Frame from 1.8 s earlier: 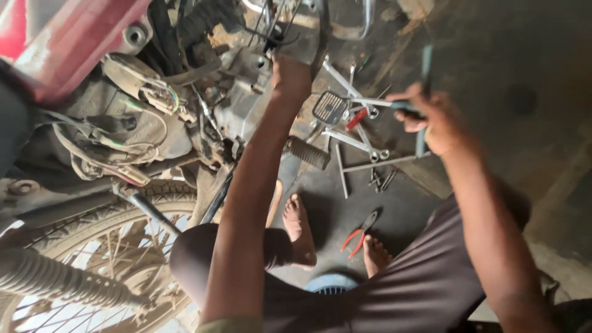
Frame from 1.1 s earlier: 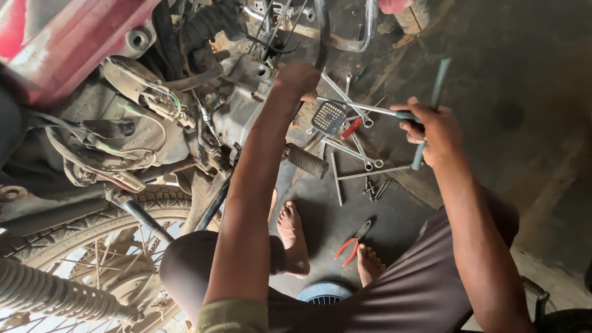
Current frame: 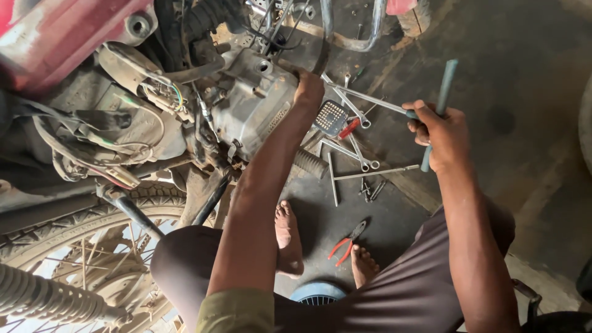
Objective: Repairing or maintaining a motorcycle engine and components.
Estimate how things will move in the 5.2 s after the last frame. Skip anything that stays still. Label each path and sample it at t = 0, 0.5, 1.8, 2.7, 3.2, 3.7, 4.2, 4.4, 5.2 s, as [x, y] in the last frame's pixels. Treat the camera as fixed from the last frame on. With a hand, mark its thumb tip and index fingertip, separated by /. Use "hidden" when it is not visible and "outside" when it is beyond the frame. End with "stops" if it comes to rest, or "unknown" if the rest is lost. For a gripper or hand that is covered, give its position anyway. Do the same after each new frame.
T-handle socket wrench with teal handle: [396, 108] [401, 105] [382, 136] [376, 139] [374, 140] [363, 135] [367, 141] [366, 151] [373, 150]
left hand: [314, 92]/[310, 84] [287, 105]/[291, 91] [318, 107]/[315, 102] [323, 110]/[318, 105] [324, 126]/[315, 108] [325, 124]/[319, 113] [359, 168]/[359, 144] [343, 156]/[360, 126] [357, 148]/[362, 138]
right hand: [416, 104]/[408, 108] [420, 101]/[413, 105] [395, 126]/[384, 131] [393, 133]/[380, 138] [387, 135]/[385, 140] [365, 140]/[362, 137] [363, 146]/[362, 135] [358, 154]/[356, 144] [385, 166]/[385, 147]

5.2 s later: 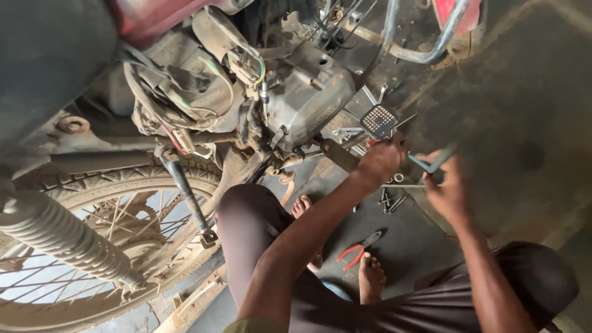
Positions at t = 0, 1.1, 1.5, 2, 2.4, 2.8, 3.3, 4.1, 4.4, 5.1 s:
T-handle socket wrench with teal handle: [413, 158] [399, 171] [399, 167] [400, 166] [400, 162] [401, 164] [403, 163] [399, 173] stops
left hand: [394, 155]/[401, 145] [388, 158]/[392, 150] [385, 157]/[389, 146] [385, 158]/[389, 145] [384, 154]/[389, 144] [383, 155]/[388, 147] [389, 159]/[389, 144] [384, 160]/[385, 152] [386, 158]/[388, 148] [384, 156]/[385, 147]
right hand: [425, 175]/[430, 157] [454, 165]/[461, 152] [404, 199]/[391, 194] [421, 181]/[416, 176] [412, 191]/[406, 185] [402, 208]/[392, 202] [399, 209]/[391, 206] [409, 199]/[396, 191] [440, 187]/[437, 182] [404, 198]/[400, 197]

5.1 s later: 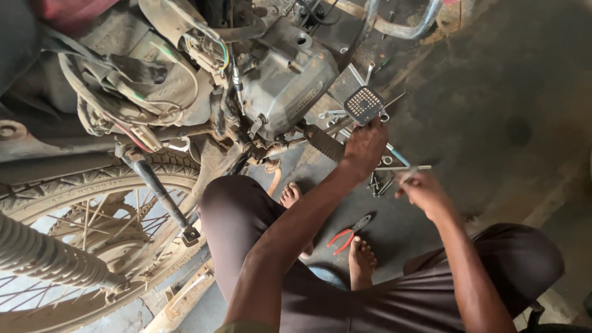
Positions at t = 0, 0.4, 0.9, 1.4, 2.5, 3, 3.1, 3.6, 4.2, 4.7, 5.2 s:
T-handle socket wrench with teal handle: [394, 152] [395, 153] [385, 166] [390, 161] [399, 139] [397, 136] [398, 137] [401, 139] [429, 167] [440, 170] [412, 192]
left hand: [375, 138]/[377, 128] [376, 140]/[377, 130] [373, 134]/[371, 126] [375, 144]/[376, 139] [316, 79]/[316, 78] [314, 86]/[319, 75] [313, 93]/[321, 74] [319, 77]/[318, 77] [323, 73]/[325, 72] [330, 78]/[332, 74] [343, 69]/[349, 70]
right hand: [397, 181]/[393, 179] [404, 192]/[395, 183] [404, 165]/[416, 159] [379, 171]/[390, 157] [400, 159]/[395, 155] [403, 160]/[398, 154] [403, 159]/[398, 154] [405, 160]/[400, 154] [416, 181]/[421, 182] [420, 176]/[423, 180] [412, 87]/[409, 83]

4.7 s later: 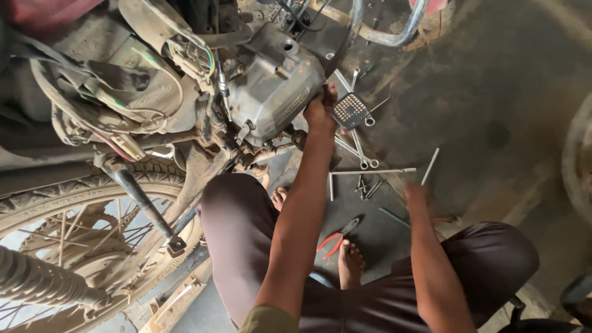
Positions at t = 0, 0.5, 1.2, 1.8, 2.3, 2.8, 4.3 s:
T-handle socket wrench with teal handle: [426, 178] [399, 199] stops
grey metal engine side cover: [277, 87] [277, 87] [277, 87] [277, 87] [277, 87] [277, 87] [269, 108]
left hand: [319, 87]/[322, 83] [333, 79]/[338, 80] [330, 79]/[331, 81] [329, 84]/[329, 85] [321, 89]/[318, 89] [254, 158]/[257, 154] [253, 159]/[261, 159]
right hand: [406, 183]/[409, 187] [398, 99]/[396, 95] [381, 89]/[379, 82] [368, 196]/[364, 190] [395, 106]/[393, 104] [281, 109]/[286, 57] [265, 50]/[276, 52]

